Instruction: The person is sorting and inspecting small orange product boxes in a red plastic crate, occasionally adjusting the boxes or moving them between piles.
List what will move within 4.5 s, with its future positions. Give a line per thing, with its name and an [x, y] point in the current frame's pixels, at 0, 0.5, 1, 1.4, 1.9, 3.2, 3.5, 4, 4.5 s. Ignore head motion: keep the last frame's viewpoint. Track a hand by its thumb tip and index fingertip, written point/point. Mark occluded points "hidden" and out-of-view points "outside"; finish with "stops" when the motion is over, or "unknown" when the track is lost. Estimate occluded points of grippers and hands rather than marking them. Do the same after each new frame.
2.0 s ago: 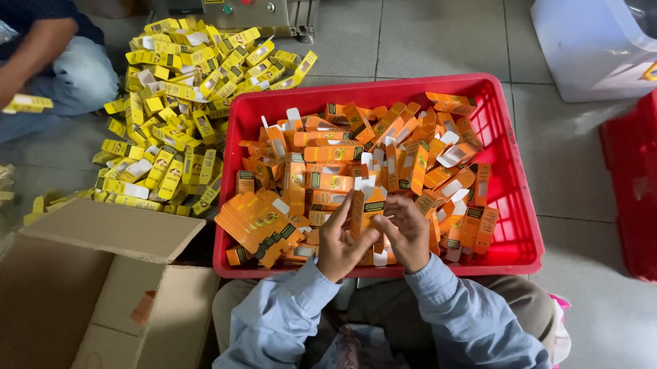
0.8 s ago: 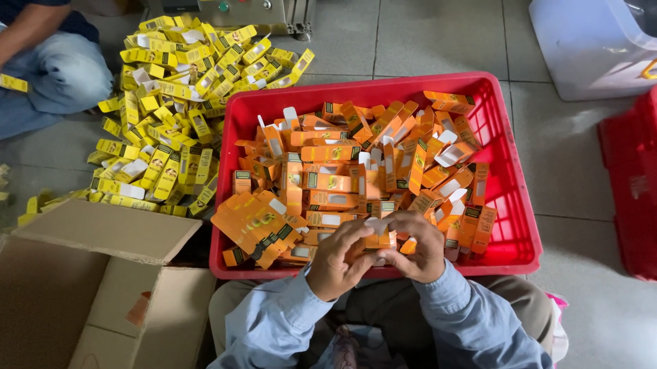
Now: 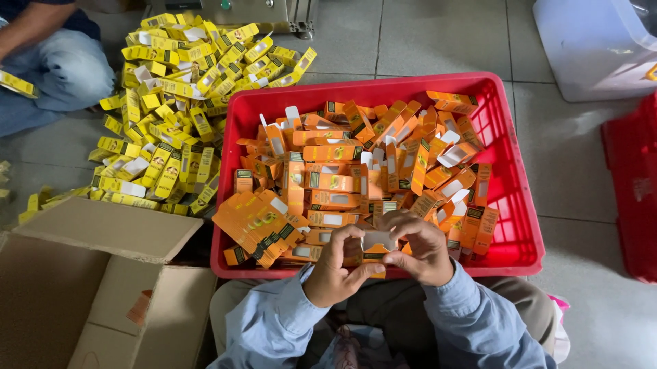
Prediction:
small orange product box: [378, 249] [378, 245] [373, 249] [368, 246] [368, 245] [366, 241] [366, 241] [345, 226] [346, 227]
left hand: [381, 269]/[362, 233] [388, 262]/[380, 251] [368, 248]/[371, 253] [358, 244]/[375, 247] [366, 246]/[378, 245] [360, 240]/[376, 241] [359, 239]/[375, 240] [358, 250]/[378, 256] [371, 254]/[370, 252]
right hand: [384, 260]/[394, 242] [383, 263]/[388, 252] [385, 264]/[389, 262] [379, 258]/[376, 245] [384, 256]/[379, 243] [381, 254]/[380, 248] [384, 254]/[379, 255] [379, 258]/[379, 255] [378, 265]/[391, 255]

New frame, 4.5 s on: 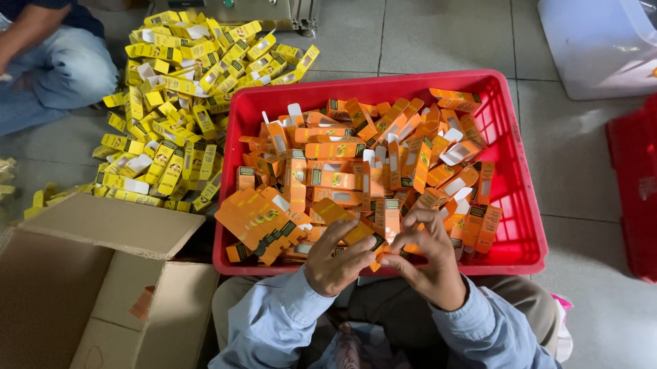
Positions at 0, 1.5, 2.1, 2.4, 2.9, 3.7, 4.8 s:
small orange product box: [348, 225] [453, 167] stops
small orange product box: [268, 212] [268, 212] [272, 215] [344, 229] [371, 218] [351, 216] [378, 220]
left hand: [373, 252]/[372, 251] [264, 204]/[232, 193] [253, 200]/[246, 197] [333, 228]/[327, 223] [368, 228]/[361, 219] [351, 213]/[346, 209] [386, 242]/[369, 203]
right hand: [380, 263]/[393, 254] [344, 250]/[343, 234] [348, 242]/[348, 226] [335, 260]/[367, 200] [363, 237]/[367, 244] [361, 223]/[356, 224] [370, 229]/[395, 188]

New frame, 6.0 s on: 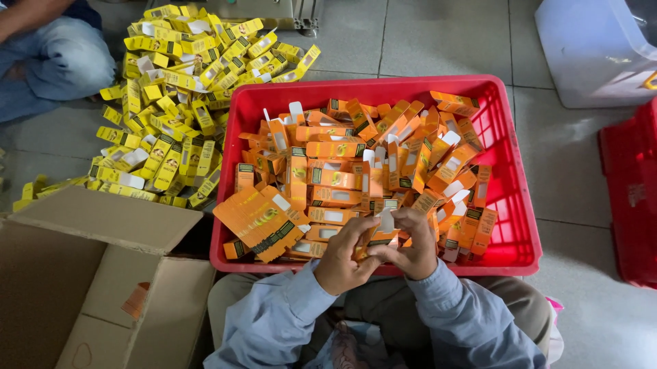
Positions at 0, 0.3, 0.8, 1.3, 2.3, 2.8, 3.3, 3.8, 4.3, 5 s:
small orange product box: [378, 234] [373, 234] [373, 239] [369, 238] [369, 228] [370, 238] [369, 248] [374, 251] [374, 246] [363, 253]
left hand: [381, 247]/[381, 213] [383, 248]/[377, 224] [378, 254]/[382, 222] [383, 258]/[368, 226] [388, 246]/[360, 202] [387, 249]/[361, 234] [385, 252]/[364, 239] [382, 256]/[369, 248] [389, 262]/[375, 239] [376, 268]/[364, 261]
right hand: [369, 237]/[387, 211] [358, 247]/[388, 217] [357, 256]/[375, 222] [362, 254]/[378, 229] [374, 244]/[382, 232] [378, 247]/[379, 238] [379, 269]/[376, 261] [371, 268]/[370, 255] [376, 263]/[417, 240] [370, 266]/[361, 262]

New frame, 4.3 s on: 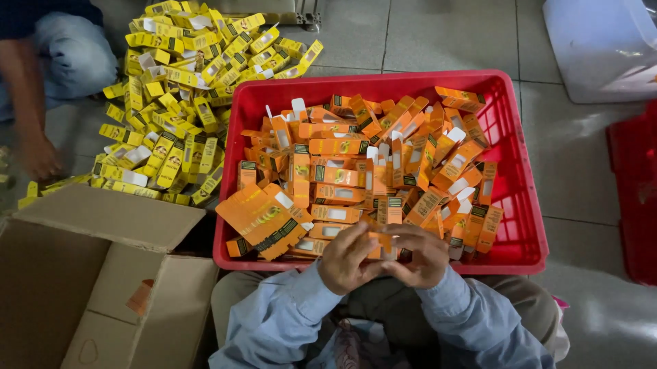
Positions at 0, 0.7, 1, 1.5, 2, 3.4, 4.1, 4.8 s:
small orange product box: [377, 244] [366, 251] [374, 254] [376, 253] [372, 253] [345, 225] [339, 221] [347, 223]
left hand: [392, 260]/[377, 237] [379, 265]/[367, 258] [384, 259]/[376, 253] [377, 254]/[375, 264] [377, 254]/[374, 259] [360, 249]/[378, 260] [363, 256]/[379, 254] [376, 259]/[384, 255]
right hand: [379, 260]/[420, 238] [373, 264]/[364, 260] [387, 269]/[377, 265] [388, 268]/[395, 257] [387, 264]/[389, 262] [379, 268]/[377, 263] [375, 260]/[376, 253] [381, 258]/[406, 236]

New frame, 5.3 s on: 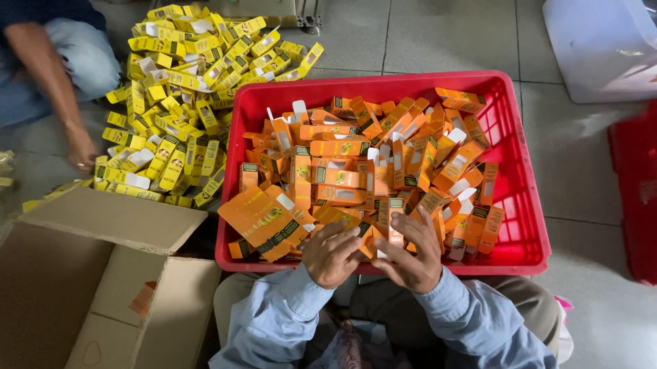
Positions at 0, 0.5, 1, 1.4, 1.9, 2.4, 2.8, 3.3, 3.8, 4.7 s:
small orange product box: [357, 234] [382, 231] [464, 125] [478, 113] stops
small orange product box: [273, 212] [273, 212] [273, 212] [273, 212] [283, 211] [295, 205] [388, 240] [382, 237] [356, 216] [396, 208]
left hand: [362, 235]/[363, 234] [387, 247]/[376, 229] [355, 251]/[351, 220] [265, 194]/[233, 178] [277, 192]/[251, 181] [272, 191]/[260, 185] [384, 266]/[365, 241] [386, 250]/[396, 240] [365, 225]/[363, 211] [387, 233]/[375, 200]
right hand: [372, 260]/[374, 241] [370, 244]/[372, 208] [403, 209]/[412, 195] [384, 228]/[388, 191] [386, 230]/[388, 192] [373, 222]/[392, 186] [360, 251]/[380, 210] [367, 260]/[365, 243] [368, 238]/[376, 213] [388, 217]/[403, 186]

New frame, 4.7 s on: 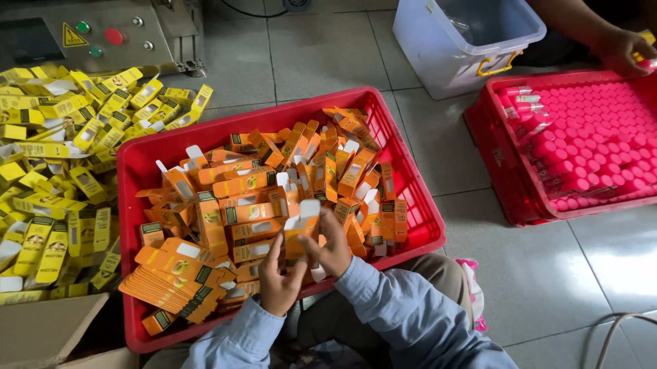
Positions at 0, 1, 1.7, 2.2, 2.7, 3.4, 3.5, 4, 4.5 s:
small orange product box: [301, 232] [310, 232] [302, 243] [296, 233] [303, 215] [303, 218] [303, 218] [302, 231] [316, 226]
left hand: [303, 256]/[284, 227] [309, 263]/[305, 241] [312, 258]/[291, 231] [296, 246]/[286, 225] [308, 237]/[302, 228] [308, 245]/[291, 213] [306, 245]/[288, 211] [300, 239]/[274, 207] [323, 252]/[298, 222]
right hand: [301, 240]/[307, 207] [306, 242]/[310, 206] [296, 252]/[302, 216] [293, 246]/[306, 208] [314, 225]/[320, 195] [312, 231]/[320, 195] [311, 234]/[318, 197] [331, 219]/[319, 192] [302, 236]/[326, 221]

